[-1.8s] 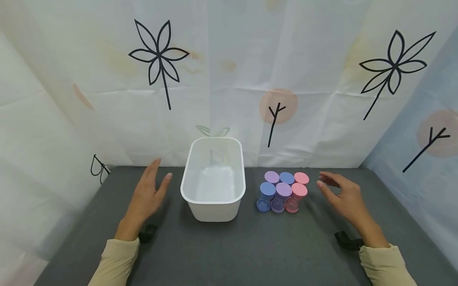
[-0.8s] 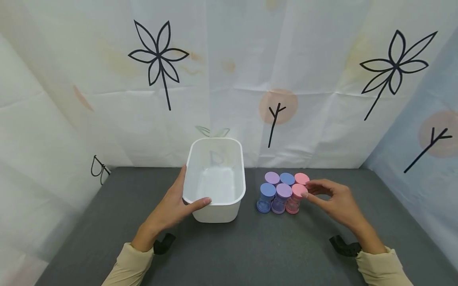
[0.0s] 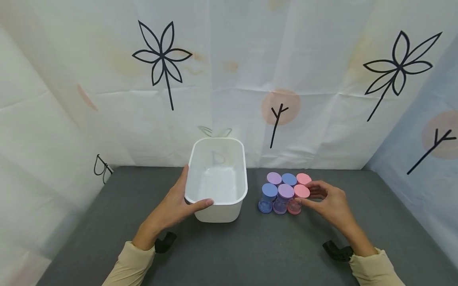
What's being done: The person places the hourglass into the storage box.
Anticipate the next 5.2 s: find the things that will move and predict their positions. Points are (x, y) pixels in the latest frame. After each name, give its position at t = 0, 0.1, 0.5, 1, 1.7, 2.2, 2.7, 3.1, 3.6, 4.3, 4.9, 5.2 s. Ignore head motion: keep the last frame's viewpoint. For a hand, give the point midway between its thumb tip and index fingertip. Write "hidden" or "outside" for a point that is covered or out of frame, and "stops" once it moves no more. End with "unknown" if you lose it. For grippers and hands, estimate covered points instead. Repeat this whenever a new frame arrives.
pink hourglass: (298, 199) (298, 200) (303, 197) (314, 184) (272, 150) (239, 134) (220, 139) (211, 146) (207, 154) (205, 164) stops
right hand: (301, 195) (301, 194) (305, 191) (319, 178) (278, 138) (241, 120) (218, 125) (207, 134) (203, 144) (203, 155) (205, 156) (206, 152)

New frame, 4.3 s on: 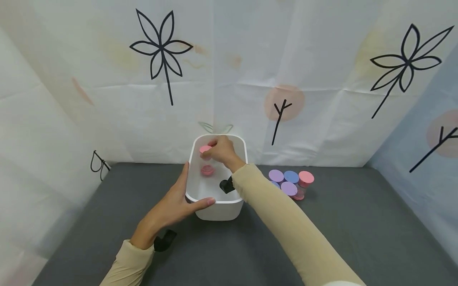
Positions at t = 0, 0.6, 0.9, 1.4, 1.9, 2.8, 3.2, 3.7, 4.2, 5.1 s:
pink hourglass: (303, 186) (303, 186) (303, 186) (303, 186) (303, 186) (303, 186) (303, 186) (303, 186) (304, 186) (314, 170)
right hand: (203, 152) (206, 152) (206, 149) (206, 138) (221, 136) (295, 162) (310, 164) (306, 174) (305, 178) (317, 164)

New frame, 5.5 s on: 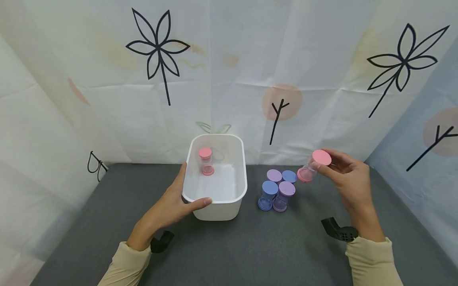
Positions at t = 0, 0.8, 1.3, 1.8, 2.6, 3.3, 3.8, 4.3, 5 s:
pink hourglass: (313, 166) (291, 168) (254, 154) (232, 143) (221, 143) (219, 149) (218, 154) (220, 158) (220, 161)
right hand: (318, 159) (294, 158) (255, 142) (230, 129) (217, 129) (214, 138) (215, 145) (216, 149) (217, 152)

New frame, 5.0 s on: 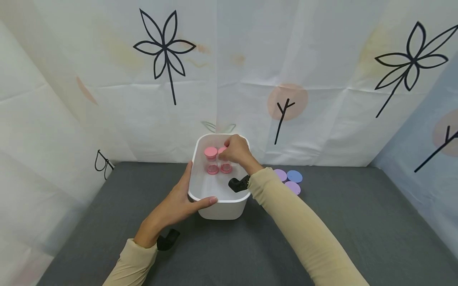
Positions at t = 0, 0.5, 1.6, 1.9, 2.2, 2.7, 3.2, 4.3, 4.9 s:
right hand: (222, 152) (220, 144) (258, 153) (274, 159) (291, 164) (303, 170) (300, 185) (291, 192) (290, 194)

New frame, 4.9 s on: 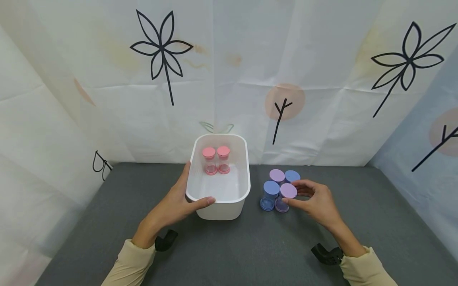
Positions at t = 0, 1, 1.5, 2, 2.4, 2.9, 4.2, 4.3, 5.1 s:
purple hourglass: (285, 198) (291, 194) (286, 181) (265, 169) (244, 164) (223, 158) (209, 158) (208, 160) (207, 169)
right hand: (287, 193) (293, 186) (289, 174) (268, 161) (245, 154) (221, 149) (204, 150) (204, 152) (202, 161)

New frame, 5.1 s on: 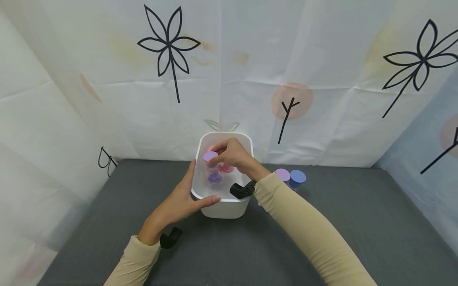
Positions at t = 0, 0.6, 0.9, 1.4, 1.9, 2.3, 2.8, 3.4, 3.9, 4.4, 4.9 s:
right hand: (207, 160) (209, 163) (210, 165) (210, 164) (208, 156) (212, 150) (233, 156) (276, 166) (291, 171) (299, 170) (295, 176)

